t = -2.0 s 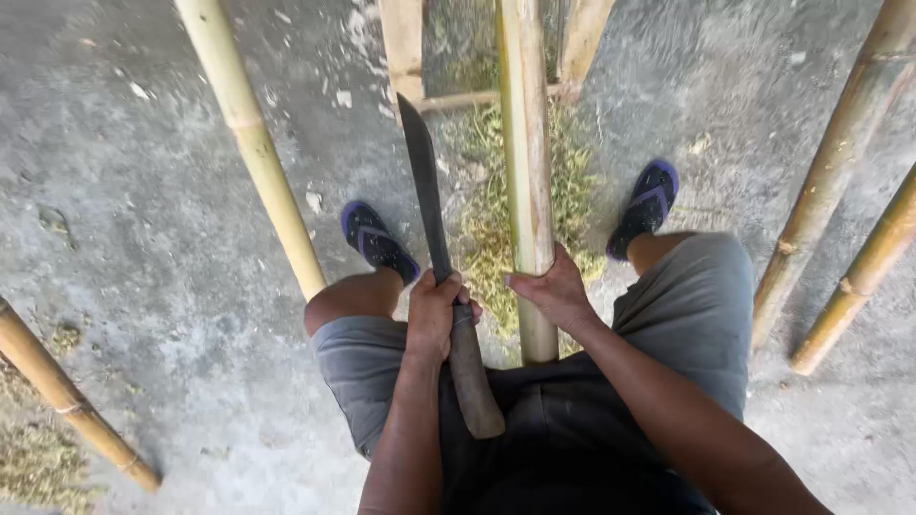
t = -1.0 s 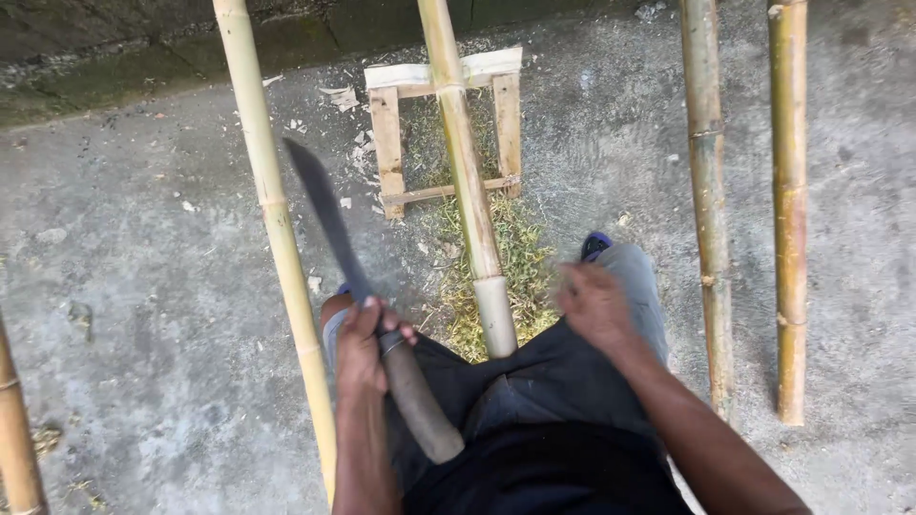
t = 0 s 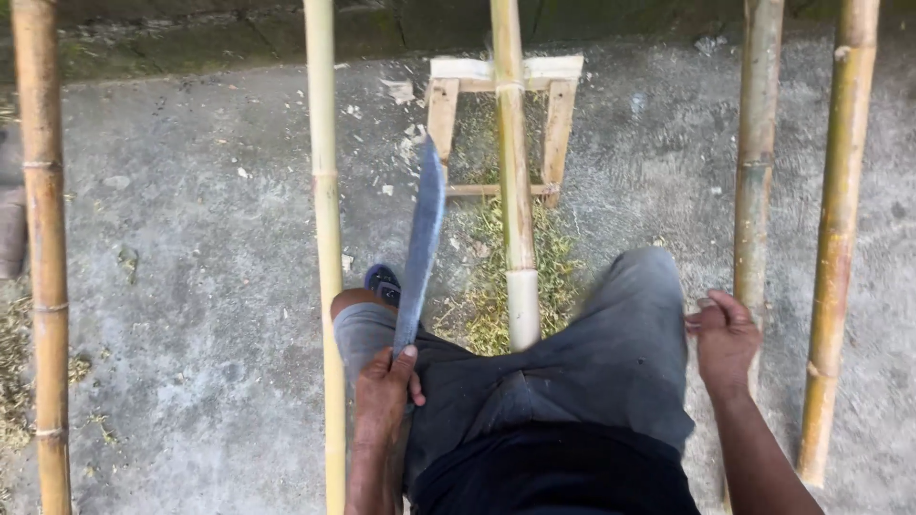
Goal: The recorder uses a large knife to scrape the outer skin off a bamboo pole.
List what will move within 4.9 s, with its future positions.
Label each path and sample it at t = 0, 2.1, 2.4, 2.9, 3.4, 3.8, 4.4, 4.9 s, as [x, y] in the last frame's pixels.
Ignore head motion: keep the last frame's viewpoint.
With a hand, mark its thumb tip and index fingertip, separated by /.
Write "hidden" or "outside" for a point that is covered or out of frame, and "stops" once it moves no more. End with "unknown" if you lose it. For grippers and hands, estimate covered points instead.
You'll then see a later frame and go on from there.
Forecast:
large knife with wooden handle: [408, 323] [461, 91] [457, 73] [471, 113] [475, 173] [477, 233] [474, 177] [461, 82]
left hand: [409, 343]/[415, 362] [456, 97]/[440, 116] [462, 71]/[440, 91] [466, 111]/[443, 127] [471, 170]/[446, 189] [474, 231]/[450, 245] [463, 177]/[440, 199] [457, 84]/[435, 97]

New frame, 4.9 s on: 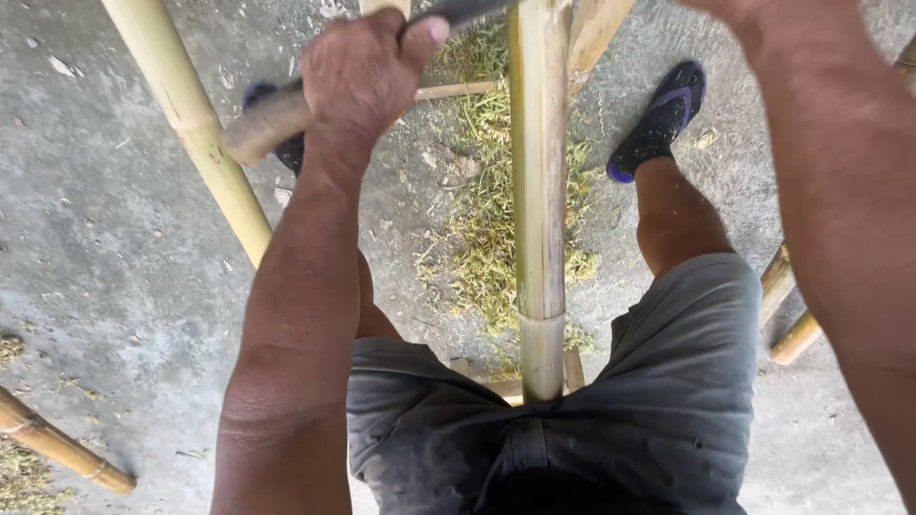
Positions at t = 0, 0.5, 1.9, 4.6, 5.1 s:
large knife with wooden handle: [451, 11] [484, 196] outside outside outside
left hand: [444, 25]/[400, 32] [472, 209]/[434, 214] outside outside/[405, 9] outside/[421, 26]
right hand: [615, 41]/[658, 25] [594, 182]/[638, 147] [597, 1]/outside unknown

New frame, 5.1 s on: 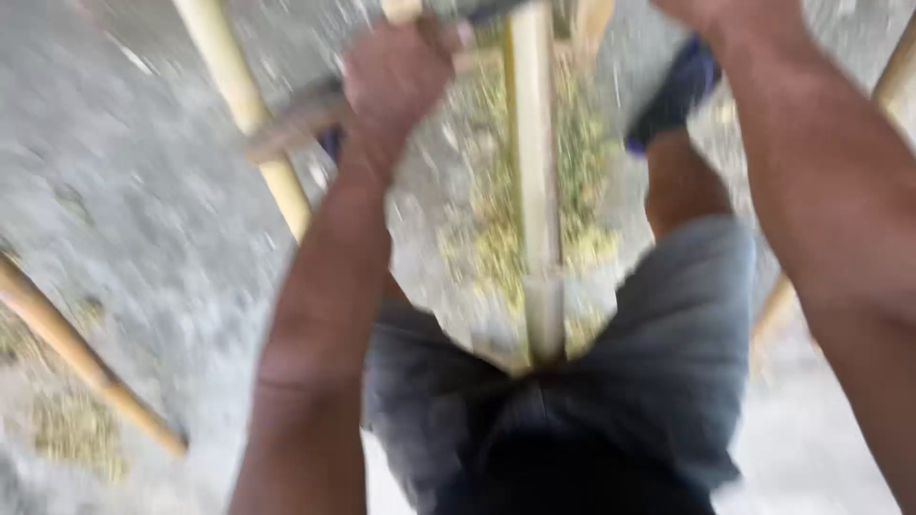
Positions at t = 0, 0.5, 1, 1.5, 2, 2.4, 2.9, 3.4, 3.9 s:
large knife with wooden handle: [475, 17] [468, 57] [475, 99] [472, 72] [475, 73] [479, 96] [484, 132] [499, 256] [507, 328]
left hand: [456, 30]/[428, 54] [460, 98]/[422, 127] [463, 91]/[428, 121] [459, 88]/[436, 108] [462, 105]/[432, 134] [465, 94]/[428, 119] [470, 148]/[446, 166] [486, 277]/[458, 281] [499, 353]/[473, 349]
right hand: [591, 76]/[620, 52] [586, 13]/[608, 11] [592, 71]/[617, 22] [586, 38]/outside [586, 38]/outside [596, 72]/[622, 39] [593, 108]/[619, 59] [595, 236]/[623, 192] [599, 314]/[624, 277]

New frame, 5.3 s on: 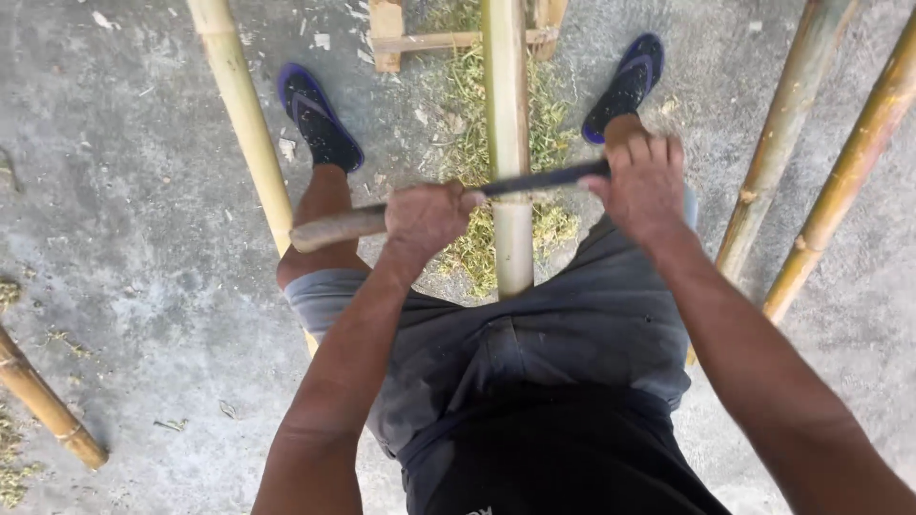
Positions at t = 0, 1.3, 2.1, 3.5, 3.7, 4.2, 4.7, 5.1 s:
large knife with wooden handle: [490, 189] [485, 177] [480, 206] [476, 196] [479, 211] [485, 194] [484, 208] [486, 191]
left hand: [480, 192]/[447, 208] [481, 199]/[449, 216] [478, 215]/[462, 221] [467, 217]/[455, 212] [472, 219]/[451, 229] [477, 208]/[450, 223] [480, 199]/[455, 208] [477, 209]/[447, 221]
right hand: [579, 185]/[610, 159] [652, 193]/[690, 169] [567, 193]/[586, 162] [552, 185]/[574, 160] [557, 195]/[581, 170] [569, 184]/[589, 164] [571, 188]/[587, 171] [565, 191]/[579, 173]

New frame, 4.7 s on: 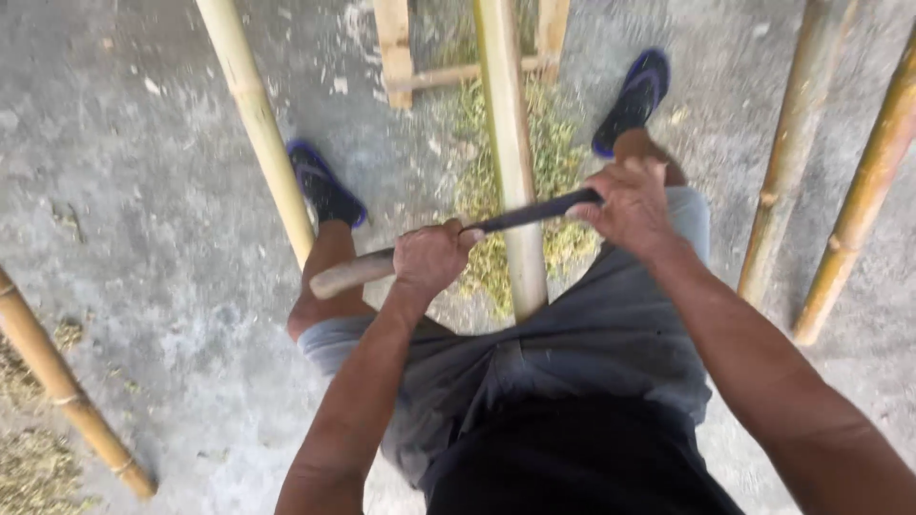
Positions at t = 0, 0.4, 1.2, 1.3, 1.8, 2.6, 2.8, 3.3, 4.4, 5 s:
large knife with wooden handle: [487, 226] [488, 210] [491, 233] [495, 193] [499, 212] [503, 227] [499, 205] [493, 199] [486, 214] [487, 200]
right hand: [570, 204]/[586, 186] [564, 207]/[578, 189] [569, 217]/[582, 208] [573, 188]/[589, 178] [578, 199]/[596, 178] [589, 197]/[607, 175] [583, 196]/[602, 172] [579, 190]/[600, 165] [570, 209]/[588, 183] [571, 211]/[589, 183]

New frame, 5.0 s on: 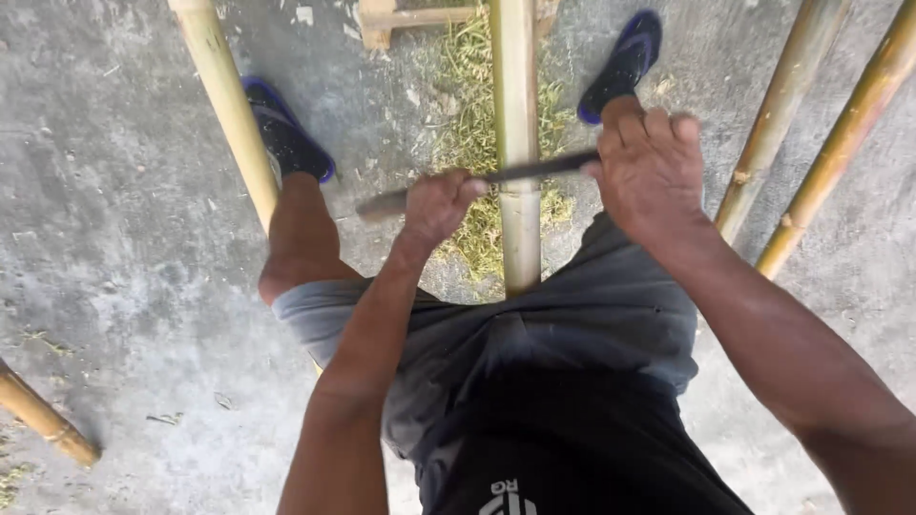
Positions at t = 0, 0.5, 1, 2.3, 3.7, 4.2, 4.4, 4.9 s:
large knife with wooden handle: [495, 177] [503, 198] [510, 192] [411, 305] [397, 285] [405, 282] [403, 282] [412, 295]
left hand: [480, 198]/[461, 205] [497, 211]/[471, 226] [501, 182]/[477, 192] [416, 319]/[420, 348] [401, 304]/[411, 328] [407, 295]/[418, 321] [410, 293]/[418, 321] [421, 305]/[423, 331]
right hand: [589, 193]/[608, 165] [597, 189]/[617, 172] [600, 176]/[616, 161] [553, 240]/[552, 231] outside outside [554, 71]/[555, 29] [545, 92]/[550, 91]

